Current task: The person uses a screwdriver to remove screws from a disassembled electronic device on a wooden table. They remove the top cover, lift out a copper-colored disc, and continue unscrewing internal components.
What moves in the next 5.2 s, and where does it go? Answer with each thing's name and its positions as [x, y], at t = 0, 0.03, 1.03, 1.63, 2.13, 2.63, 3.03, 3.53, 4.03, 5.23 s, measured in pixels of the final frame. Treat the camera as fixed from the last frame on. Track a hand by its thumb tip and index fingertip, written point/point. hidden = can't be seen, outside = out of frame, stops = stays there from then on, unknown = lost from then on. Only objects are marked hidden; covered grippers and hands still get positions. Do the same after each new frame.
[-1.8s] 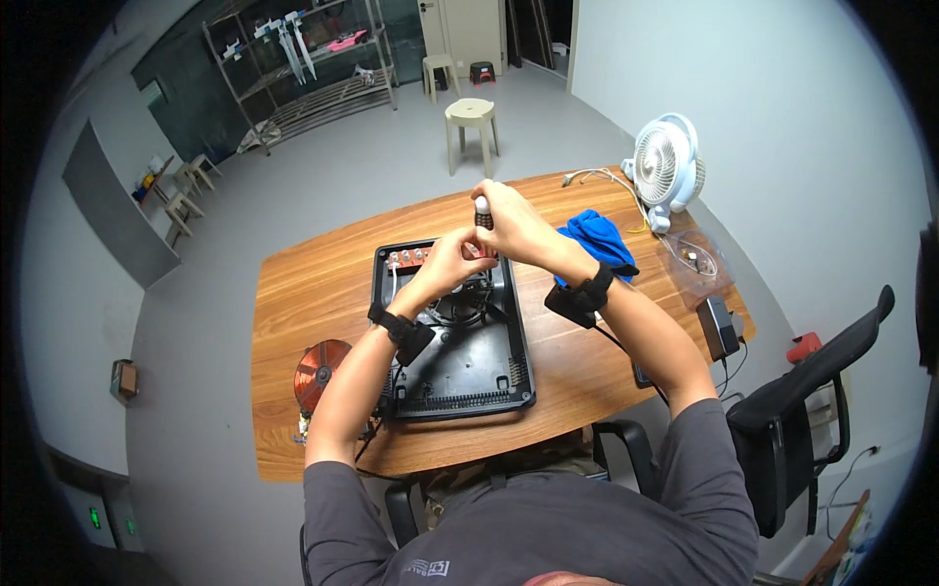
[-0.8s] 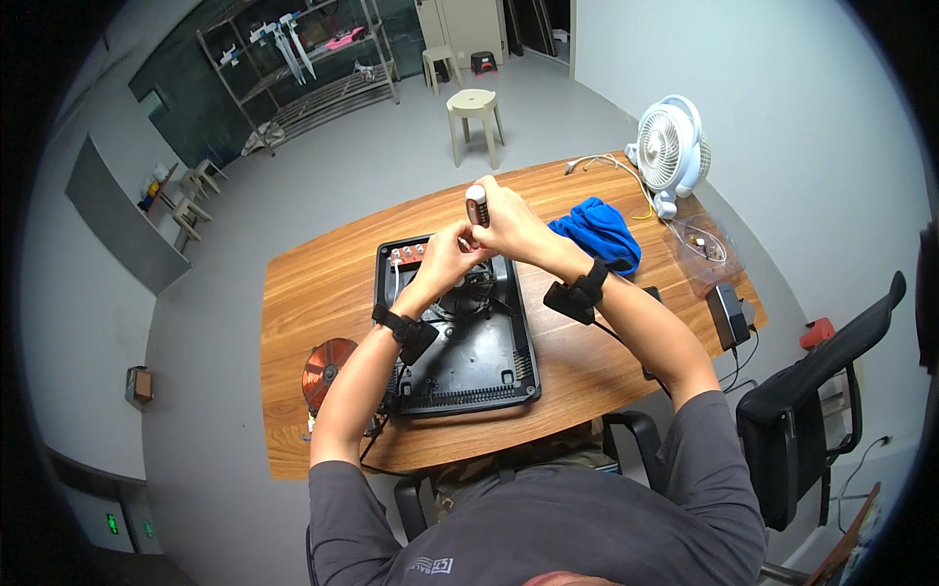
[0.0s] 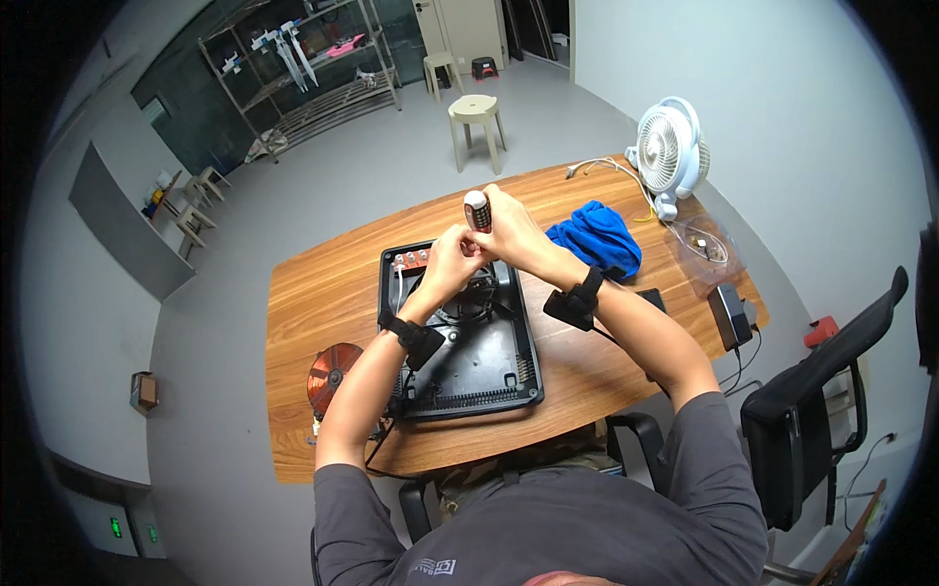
red and black screwdriver: [478, 221] [478, 221] [481, 226] [471, 215] [436, 229] [412, 245] [411, 246] [412, 247] [412, 247] [401, 257]
left hand: [491, 254]/[478, 239] [490, 253]/[478, 239] [491, 280]/[486, 274] [473, 268]/[467, 263] [359, 294]/[356, 296] [365, 325]/[358, 318] [373, 293]/[370, 285] [410, 279]/[409, 257] [415, 268]/[412, 255] [423, 270]/[412, 263]
right hand: [471, 229]/[484, 199] [471, 230]/[484, 200] [472, 235]/[484, 208] [457, 215]/[468, 189] [420, 232]/[434, 207] [397, 254]/[409, 227] [395, 257]/[409, 228] [398, 258]/[408, 229] [398, 259]/[406, 229] [384, 249]/[399, 229]

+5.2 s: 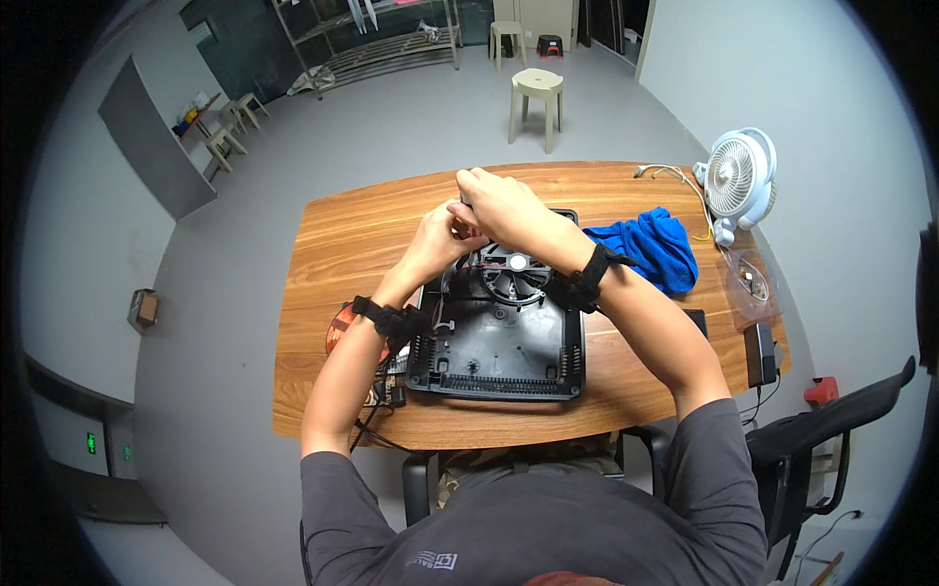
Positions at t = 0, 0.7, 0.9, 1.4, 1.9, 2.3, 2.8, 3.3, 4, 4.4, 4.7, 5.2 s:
red and black screwdriver: [465, 220] [462, 216] [469, 212] [478, 210] [474, 207] [476, 209] [481, 203] [474, 208] [474, 199] stops

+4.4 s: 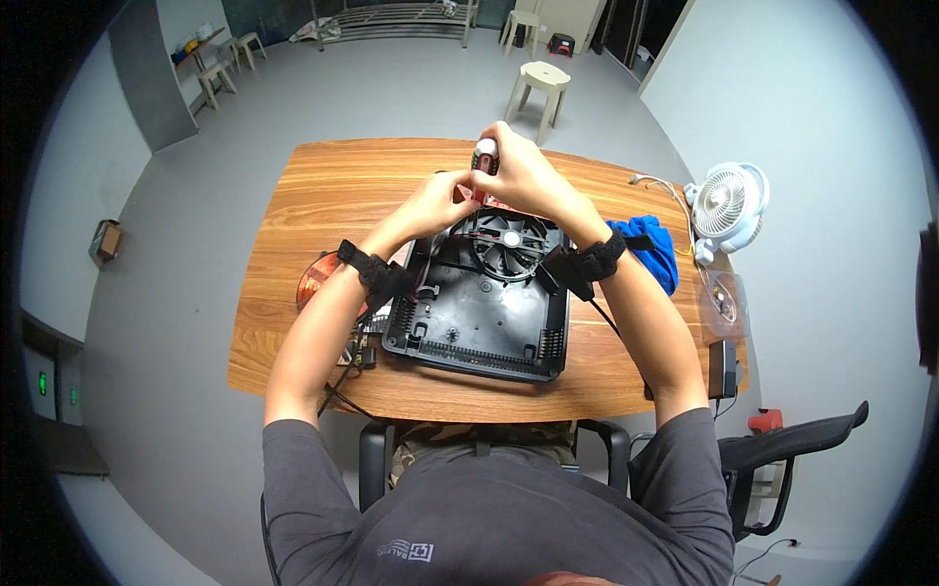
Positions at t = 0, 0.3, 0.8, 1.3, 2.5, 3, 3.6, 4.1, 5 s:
red and black screwdriver: [483, 170] [477, 170] [481, 171] [487, 171] [503, 170] [521, 170] [576, 203] [589, 268] [592, 285]
left hand: [485, 206]/[476, 193] [486, 205]/[477, 190] [485, 208]/[481, 194] [494, 208]/[481, 191] [470, 229]/[471, 226] [473, 219]/[466, 214] [367, 238]/[361, 233] [372, 228]/[363, 222] [470, 245]/[481, 225]
right hand: [467, 173]/[488, 147] [472, 174]/[492, 151] [467, 182]/[499, 158] [473, 178]/[497, 149] [482, 176]/[505, 147] [495, 165]/[521, 144] [557, 178]/[582, 171] [574, 241]/[595, 239] [551, 234]/[568, 223]

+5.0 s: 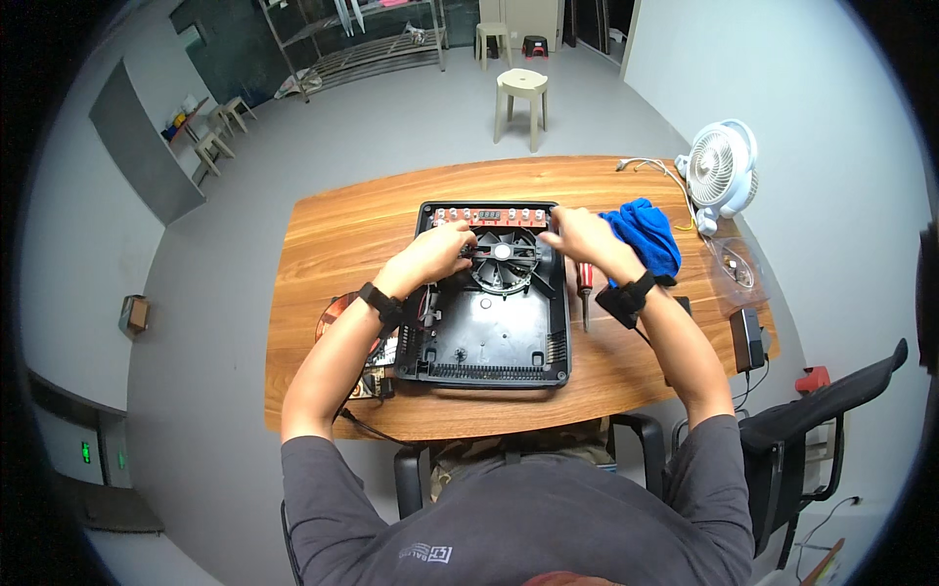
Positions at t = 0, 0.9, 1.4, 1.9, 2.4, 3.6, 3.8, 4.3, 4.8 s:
black cooling fan: [503, 253] [488, 241] [467, 221] [431, 208] [488, 223] [371, 261] stops
left hand: [466, 266]/[473, 245] [460, 259]/[461, 238] [434, 239]/[435, 212] [402, 229]/[403, 201] [468, 249]/[465, 227] [349, 272]/[355, 258] [352, 275]/[358, 260] [361, 259]/[366, 236] [477, 228]/[483, 211]
right hand: [542, 239]/[558, 225] [511, 251]/[516, 231] [490, 232]/[497, 211] [456, 216]/[462, 192] [513, 220]/[514, 198] [391, 267]/[393, 252] [392, 267]/[396, 255] [466, 198]/[477, 190] [576, 239]/[598, 236]

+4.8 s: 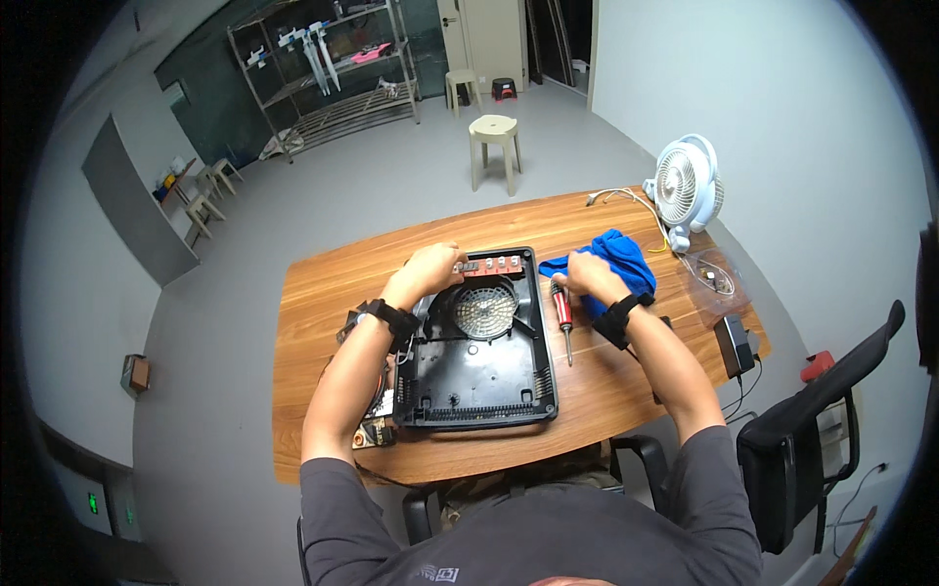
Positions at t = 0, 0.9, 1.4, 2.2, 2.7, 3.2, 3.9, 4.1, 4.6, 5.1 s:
red and black screwdriver: [562, 308] [566, 269] [522, 212] [511, 220] [507, 221] [506, 229] [499, 229] [504, 229] stops
left hand: [459, 279]/[462, 263] [474, 266]/[472, 269] [474, 267]/[473, 271] [468, 277]/[476, 267] [467, 275]/[475, 264] [473, 266]/[472, 269] stops
right hand: [553, 278]/[575, 272] [559, 256]/[575, 237] [521, 209]/[535, 190] [514, 218]/[528, 199] [498, 220]/[520, 204] [501, 213]/[513, 211] [501, 209]/[506, 203] [512, 213]/[514, 205] [506, 210]/[511, 208] [500, 209]/[509, 201]

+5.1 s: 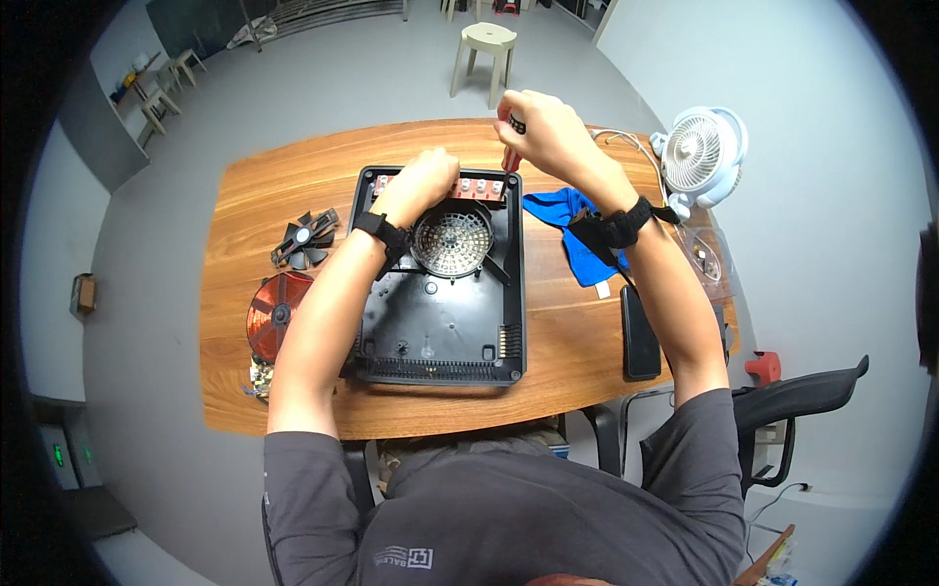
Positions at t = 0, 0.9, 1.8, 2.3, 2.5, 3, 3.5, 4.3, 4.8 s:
right hand: [498, 123]/[510, 115] [497, 118]/[511, 103] [509, 132]/[520, 105] [509, 138]/[519, 105] [511, 135]/[519, 96] [507, 137]/[513, 97] [508, 136]/[516, 97] stops

